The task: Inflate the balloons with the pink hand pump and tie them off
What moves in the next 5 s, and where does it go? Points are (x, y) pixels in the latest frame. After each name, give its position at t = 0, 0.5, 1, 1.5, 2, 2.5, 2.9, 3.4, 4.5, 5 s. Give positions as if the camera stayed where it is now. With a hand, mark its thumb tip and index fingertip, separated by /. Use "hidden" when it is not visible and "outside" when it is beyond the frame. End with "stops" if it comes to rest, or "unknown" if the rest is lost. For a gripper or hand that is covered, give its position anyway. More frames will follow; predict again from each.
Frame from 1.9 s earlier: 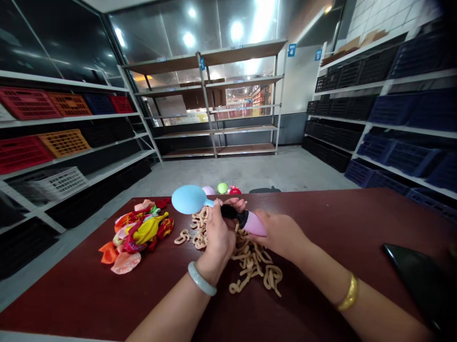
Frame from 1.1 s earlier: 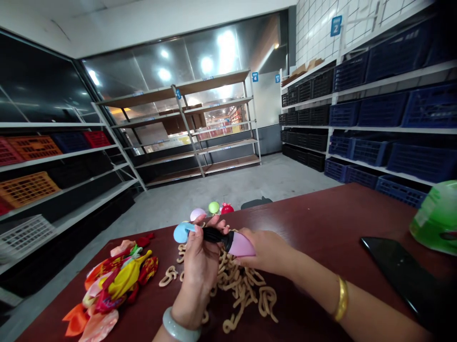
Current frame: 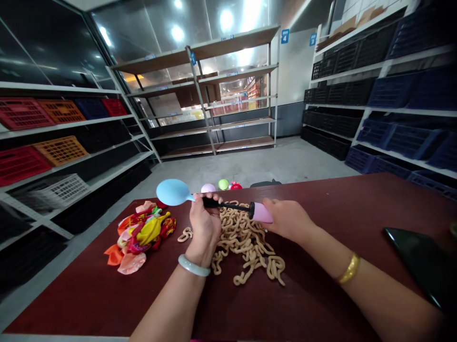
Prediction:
light blue balloon: (173, 192) (179, 191) (157, 194) (186, 193) (147, 198) (187, 193) (154, 187) (182, 189) (170, 193) (162, 191)
left hand: (201, 192)/(204, 197) (211, 191)/(212, 197) (188, 188)/(192, 193) (221, 195)/(224, 201) (178, 188)/(181, 194) (225, 196)/(228, 202) (196, 186)/(197, 192) (219, 192)/(220, 198) (212, 194)/(213, 201) (201, 191)/(205, 197)
right hand: (261, 221)/(267, 208) (250, 225)/(260, 211) (261, 218)/(268, 203) (252, 227)/(257, 210) (261, 223)/(267, 211) (255, 227)/(262, 214) (256, 221)/(265, 208) (258, 223)/(266, 211) (255, 225)/(262, 217) (254, 223)/(264, 213)

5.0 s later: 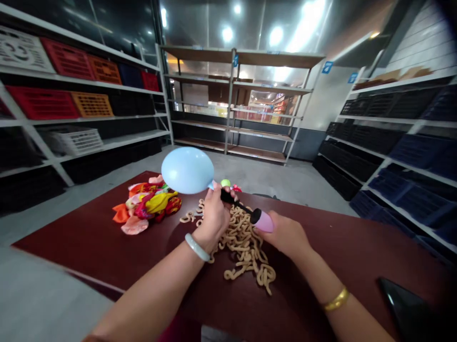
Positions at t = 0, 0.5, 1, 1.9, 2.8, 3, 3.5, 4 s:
light blue balloon: (188, 170) (184, 173) (193, 184) (196, 179) (202, 161) (196, 176) (163, 155) (198, 164)
left hand: (221, 182)/(221, 188) (219, 183)/(222, 190) (233, 189)/(236, 195) (240, 193)/(243, 200) (236, 190)/(238, 195) (242, 194)/(243, 200) (205, 172)/(205, 177) (237, 190)/(239, 196)

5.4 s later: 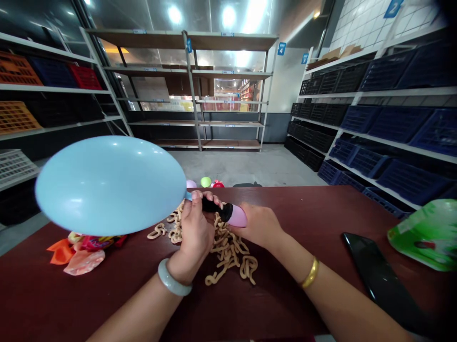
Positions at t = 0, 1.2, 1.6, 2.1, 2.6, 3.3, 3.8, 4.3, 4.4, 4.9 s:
light blue balloon: (111, 185) (88, 199) (95, 190) (147, 180) (72, 181) (142, 181) (73, 183) (112, 190) (127, 181) (96, 191)
pink and black hand pump: (236, 216) (241, 212) (248, 209) (239, 216) (241, 211) (237, 217) stops
left hand: (198, 191)/(202, 196) (186, 185)/(190, 191) (165, 181)/(168, 187) (207, 195)/(211, 200) (159, 180)/(165, 187) (204, 194)/(207, 199) (164, 181)/(169, 188) (183, 187)/(187, 193) (199, 191)/(201, 197) (186, 185)/(191, 190)
right hand: (230, 226)/(240, 212) (233, 222)/(244, 209) (240, 219)/(251, 208) (231, 224)/(243, 215) (237, 221)/(247, 208) (230, 225)/(242, 216) (234, 223)/(244, 211) (233, 225)/(245, 215) (231, 226)/(242, 216) (230, 226)/(240, 212)

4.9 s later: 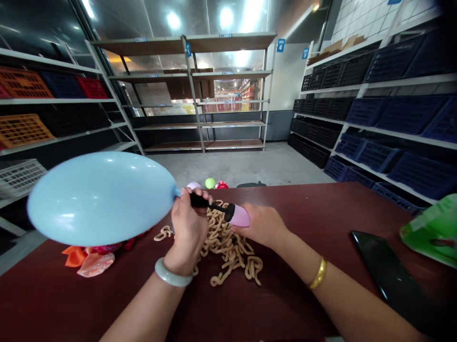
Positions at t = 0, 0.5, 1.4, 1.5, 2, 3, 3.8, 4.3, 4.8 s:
light blue balloon: (102, 198) (116, 203) (154, 194) (155, 186) (158, 173) (146, 172) (219, 160) (217, 162) (196, 168)
pink and black hand pump: (239, 216) (243, 215) (242, 222) (242, 222) (244, 222) (270, 203) (292, 215) stops
left hand: (188, 187)/(193, 193) (174, 189)/(180, 194) (210, 196)/(212, 199) (207, 195)/(210, 197) (209, 191)/(212, 196) (179, 191)/(184, 192) (231, 205)/(236, 214) (239, 208)/(243, 209) (224, 205)/(224, 200)
right hand: (234, 227)/(243, 213) (239, 226)/(250, 215) (242, 230)/(229, 208) (241, 229)/(230, 208) (238, 229)/(233, 207) (269, 209)/(265, 195) (233, 215)/(229, 217) (239, 211)/(240, 215) (230, 214)/(227, 215)

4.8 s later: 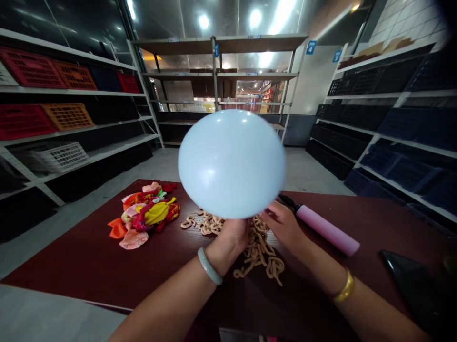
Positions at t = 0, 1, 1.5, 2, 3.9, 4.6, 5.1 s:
light blue balloon: (231, 163) (163, 159) (171, 155) (239, 155) (260, 150) (236, 155) (236, 157)
short piece of tan cord: hidden (225, 193) (242, 172) (231, 195) (231, 193) (224, 189) (230, 194)
left hand: (256, 201)/(255, 196) (187, 174)/(194, 180) (187, 174)/(195, 181) (230, 185)/(234, 190) (238, 195)/(233, 194) (229, 183)/(230, 194) (233, 192)/(237, 192)
right hand: (258, 211)/(254, 211) (222, 194)/(225, 195) (239, 149)/(236, 155) (234, 197)/(233, 202) (235, 191)/(236, 196) (228, 197)/(225, 200) (235, 192)/(231, 195)

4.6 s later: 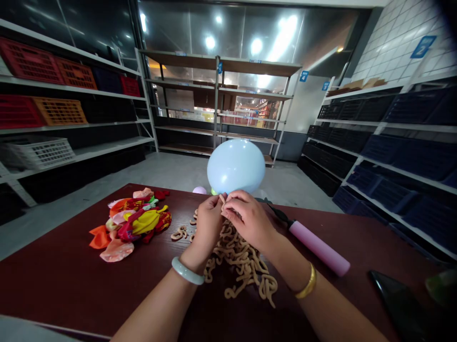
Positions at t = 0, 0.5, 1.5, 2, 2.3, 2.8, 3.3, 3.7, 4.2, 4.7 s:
light blue balloon: (236, 168) (237, 169) (226, 159) (226, 155) (232, 164) (219, 165) (220, 165) (218, 159) (224, 166) (222, 168)
short piece of tan cord: (223, 200) (228, 206) (228, 204) (229, 204) (229, 204) (229, 205) (231, 202) (239, 204) (249, 205) (240, 209)
left hand: (228, 195)/(228, 206) (231, 204)/(234, 204) (230, 201)/(234, 206) (229, 201)/(233, 204) (231, 201)/(236, 203) (231, 200)/(235, 203) (230, 199)/(232, 204) (237, 202)/(237, 213) (248, 205)/(246, 215) (238, 203)/(238, 212)
right hand: (227, 210)/(223, 213) (233, 205)/(229, 207) (237, 203)/(234, 207) (234, 204)/(234, 205) (237, 203)/(235, 206) (235, 201)/(235, 201) (237, 196)/(238, 200) (242, 193)/(243, 197) (256, 186)/(257, 192) (236, 201)/(236, 204)

